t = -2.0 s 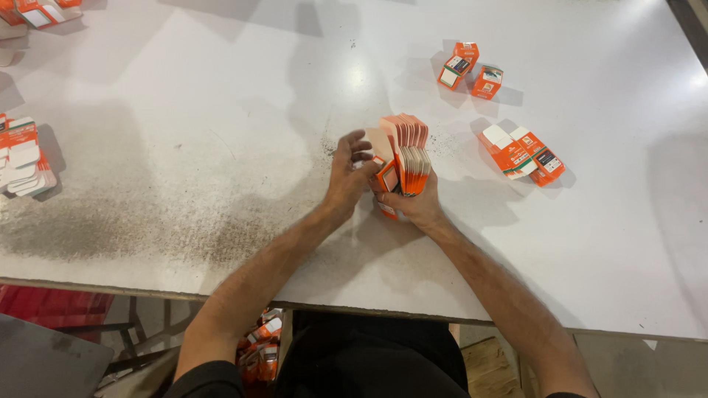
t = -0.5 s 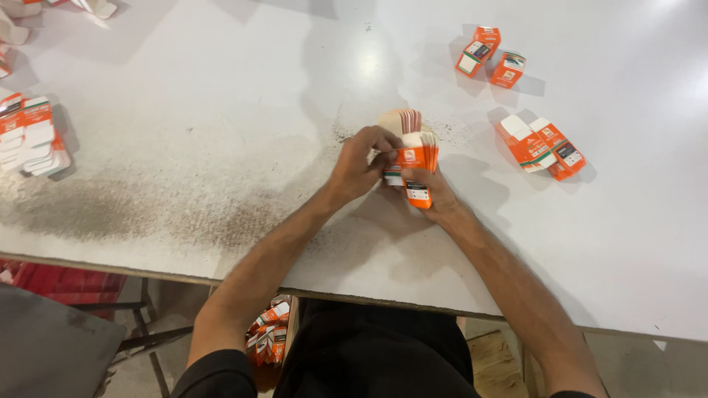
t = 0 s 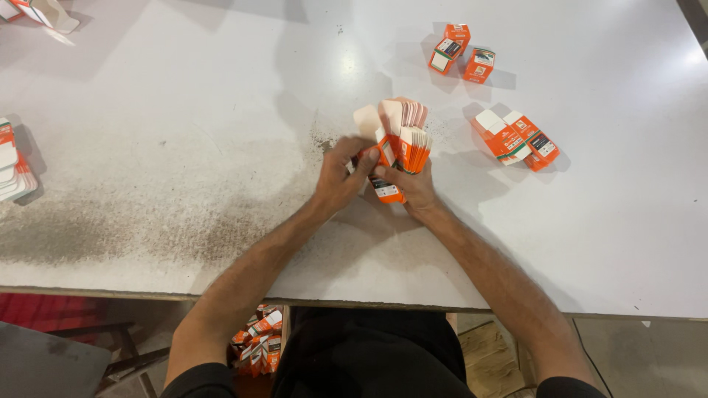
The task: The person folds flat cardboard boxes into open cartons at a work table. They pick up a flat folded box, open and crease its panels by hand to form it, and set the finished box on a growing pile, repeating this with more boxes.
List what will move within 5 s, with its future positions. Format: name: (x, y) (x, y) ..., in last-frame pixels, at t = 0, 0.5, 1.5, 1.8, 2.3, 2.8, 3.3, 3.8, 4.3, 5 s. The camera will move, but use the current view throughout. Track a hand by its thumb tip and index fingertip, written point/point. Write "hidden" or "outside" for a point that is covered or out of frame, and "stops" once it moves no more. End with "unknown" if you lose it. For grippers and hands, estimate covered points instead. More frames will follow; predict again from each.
stack of flat orange cartons: (409, 142) (409, 141) (395, 154) (404, 143) (395, 149) (405, 146) (402, 151) (397, 155) (400, 154) (408, 144)
orange and white carton: (381, 168) (386, 171) (78, 54) (30, 44) stops
orange and white carton: hidden hidden hidden (390, 166) (380, 174) (379, 175) (369, 161) (364, 165) (370, 166) (389, 176)
left hand: (375, 152)/(372, 147) (368, 151)/(371, 146) (370, 154)/(372, 132) (363, 153)/(360, 153) (383, 166)/(360, 162) (370, 150)/(360, 151) (356, 141)/(356, 142) (356, 144)/(345, 133) (357, 148)/(346, 127) (368, 150)/(372, 150)
right hand: (379, 172)/(380, 148) (384, 169)/(382, 143) (381, 181)/(374, 151) (396, 161)/(372, 148) (387, 172)/(371, 153) (385, 172)/(384, 146) (367, 186)/(377, 151) (362, 192)/(377, 150) (365, 189)/(381, 149) (395, 161)/(382, 143)

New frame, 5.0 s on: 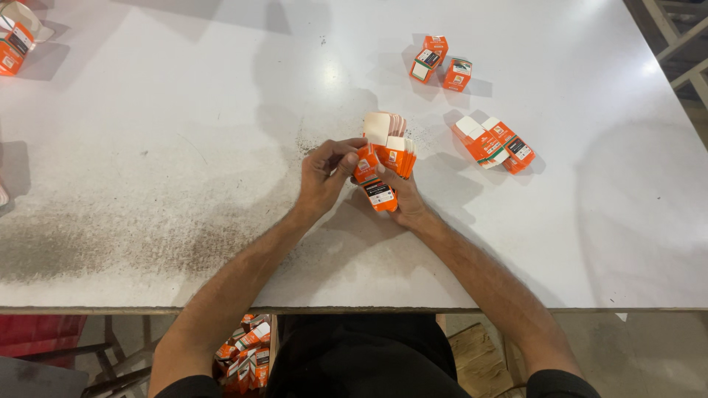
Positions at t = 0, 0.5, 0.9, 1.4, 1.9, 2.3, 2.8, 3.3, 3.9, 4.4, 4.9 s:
stack of flat orange cartons: (392, 149) (392, 151) (393, 150) (391, 152) (392, 156) (392, 155) (383, 156) (391, 150) (380, 159) (388, 161) (391, 155)
orange and white carton: (374, 179) (378, 183) (376, 182) (271, 104) (23, 52) stops
orange and white carton: hidden hidden hidden hidden (379, 175) (367, 181) (363, 177) (377, 184) (122, 79) (48, 56) (48, 56)
left hand: (353, 155)/(357, 155) (358, 161)/(359, 161) (354, 159)/(360, 158) (304, 130)/(295, 119) (352, 163)/(354, 158) (362, 162)/(353, 142) (349, 160)/(346, 145) (360, 159)/(361, 163) (342, 153)/(339, 126) (359, 167)/(358, 164) (353, 157)/(350, 152)
right hand: (379, 165)/(366, 149) (381, 165)/(367, 152) (382, 165)/(367, 153) (364, 177)/(367, 152) (379, 173)/(363, 158) (367, 178)/(368, 156) (357, 190)/(364, 155) (375, 171)/(371, 153) (366, 178)/(358, 160) (380, 164)/(366, 155) (383, 167)/(361, 158)

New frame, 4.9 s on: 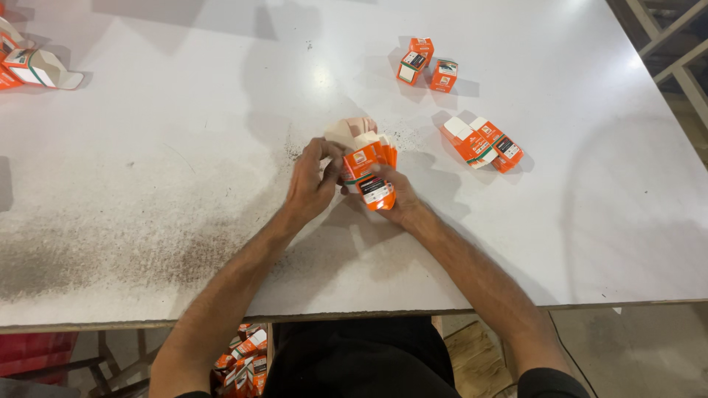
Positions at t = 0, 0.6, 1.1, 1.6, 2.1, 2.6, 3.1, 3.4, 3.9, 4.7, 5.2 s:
orange and white carton: (365, 175) (355, 179) (358, 175) (345, 174) (356, 178) (353, 177) (110, 61) (86, 48) stops
left hand: (342, 157)/(339, 152) (351, 161)/(343, 145) (347, 159)/(344, 169) (329, 145)/(333, 159) (339, 156)/(339, 152) (350, 162)/(340, 164) (343, 171)/(349, 147) (339, 162)/(334, 161) (341, 154)/(347, 163) (339, 158)/(340, 153) (342, 164)/(335, 167)
right hand: (371, 166)/(351, 159) (361, 168)/(355, 155) (385, 145)/(361, 147) (343, 192)/(347, 160) (362, 176)/(352, 155) (354, 174)/(354, 153) (353, 182)/(349, 165) (364, 170)/(347, 155) (352, 174)/(354, 152) (360, 173)/(355, 152) (349, 178)/(353, 154)

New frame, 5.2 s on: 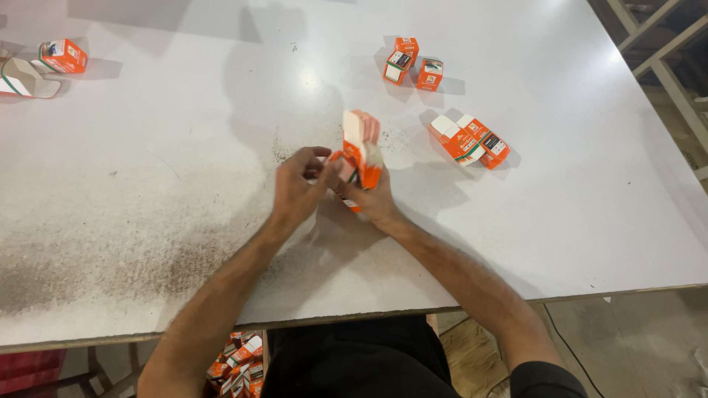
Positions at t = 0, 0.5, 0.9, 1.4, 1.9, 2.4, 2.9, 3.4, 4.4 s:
stack of flat orange cartons: (364, 149) (358, 161) (356, 166) (359, 155) (355, 160) (363, 154) (362, 153) (350, 168) (349, 163)
orange and white carton: (344, 179) (47, 68) (17, 72) stops
orange and white carton: hidden hidden (347, 178) (345, 184) (330, 173) (343, 181) (266, 125) (41, 95) (41, 95)
left hand: (331, 164)/(324, 167) (335, 184)/(340, 166) (334, 171)/(329, 170) (330, 161)/(323, 136) (312, 161)/(304, 142) (318, 154)/(321, 153) (272, 137)/(261, 124) (327, 172)/(327, 166) (316, 166)/(309, 147)
right hand: (338, 178)/(341, 154) (341, 180)/(335, 160) (339, 183)/(326, 168) (344, 178)/(338, 153) (328, 194)/(338, 158) (346, 174)/(339, 154) (332, 183)/(346, 149) (337, 184)/(326, 165) (326, 194)/(335, 160)

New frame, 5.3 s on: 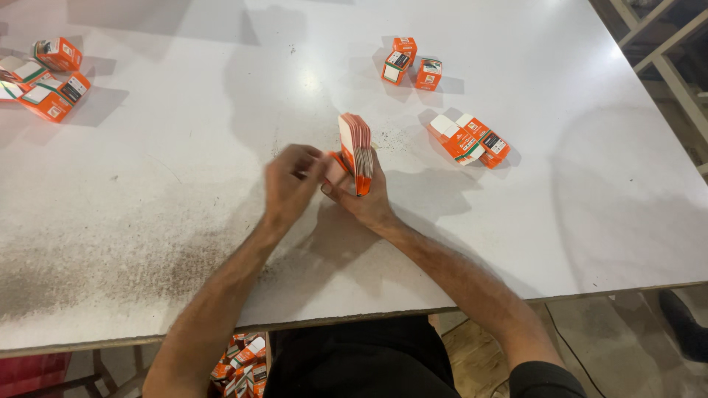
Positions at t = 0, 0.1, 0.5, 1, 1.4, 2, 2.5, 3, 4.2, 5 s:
stack of flat orange cartons: (357, 155) (360, 152) (350, 170) (353, 158) (359, 155) (360, 153) (358, 156) (347, 171) (354, 158) (369, 148)
orange and white carton: (335, 169) (265, 119) (87, 82) (94, 84) stops
orange and white carton: hidden hidden hidden (345, 189) (336, 177) (338, 181) (329, 165) (124, 78) stops
orange and white carton: hidden hidden hidden hidden hidden hidden hidden hidden (333, 173) (353, 183)
left hand: (321, 159)/(314, 159) (275, 131)/(269, 130) (329, 172)/(332, 156) (320, 160)/(321, 140) (316, 151)/(327, 168) (317, 156)/(317, 153) (309, 155)/(306, 152) (328, 176)/(333, 159) (319, 157)/(307, 139) (332, 161)/(338, 164)
right hand: (327, 187)/(345, 149) (328, 183)/(346, 145) (336, 184)/(329, 167) (343, 172)/(330, 157) (332, 182)/(338, 154) (340, 177)/(335, 157) (329, 185)/(344, 150) (331, 185)/(324, 173) (329, 191)/(340, 154) (349, 166)/(346, 152)

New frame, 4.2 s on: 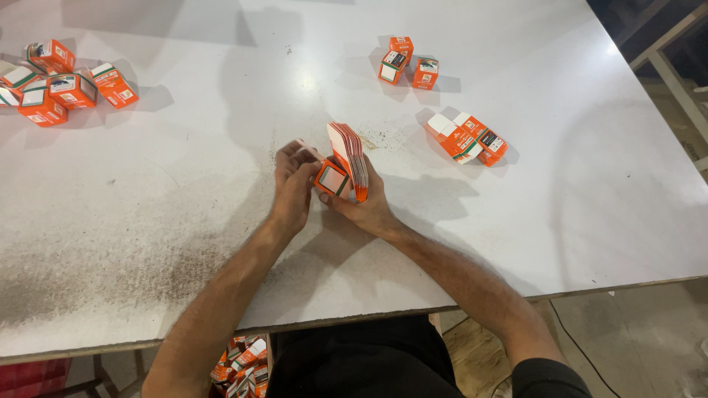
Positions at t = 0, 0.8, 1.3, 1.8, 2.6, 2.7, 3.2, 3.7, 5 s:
stack of flat orange cartons: (351, 161) (366, 151) (350, 161) (357, 161) (358, 157) (363, 151) (352, 158) (358, 150) (358, 153)
orange and white carton: (330, 177) (349, 187) (140, 106) (85, 116) stops
orange and white carton: hidden hidden hidden (348, 179) (340, 188) (341, 181) (333, 180) (344, 184) (136, 97)
left hand: (314, 161)/(302, 142) (328, 165)/(334, 168) (298, 154)/(286, 131) (318, 172)/(320, 170) (326, 158)/(314, 167) (318, 153)/(312, 156) (320, 162)/(313, 144) (322, 158)/(325, 159) (316, 161)/(312, 155)
right hand: (325, 196)/(335, 158) (346, 170)/(342, 155) (335, 182)/(327, 166) (347, 173)/(328, 164) (340, 181)/(337, 155) (342, 175)/(341, 155) (332, 189)/(336, 158) (344, 170)/(337, 157) (347, 164)/(328, 160)

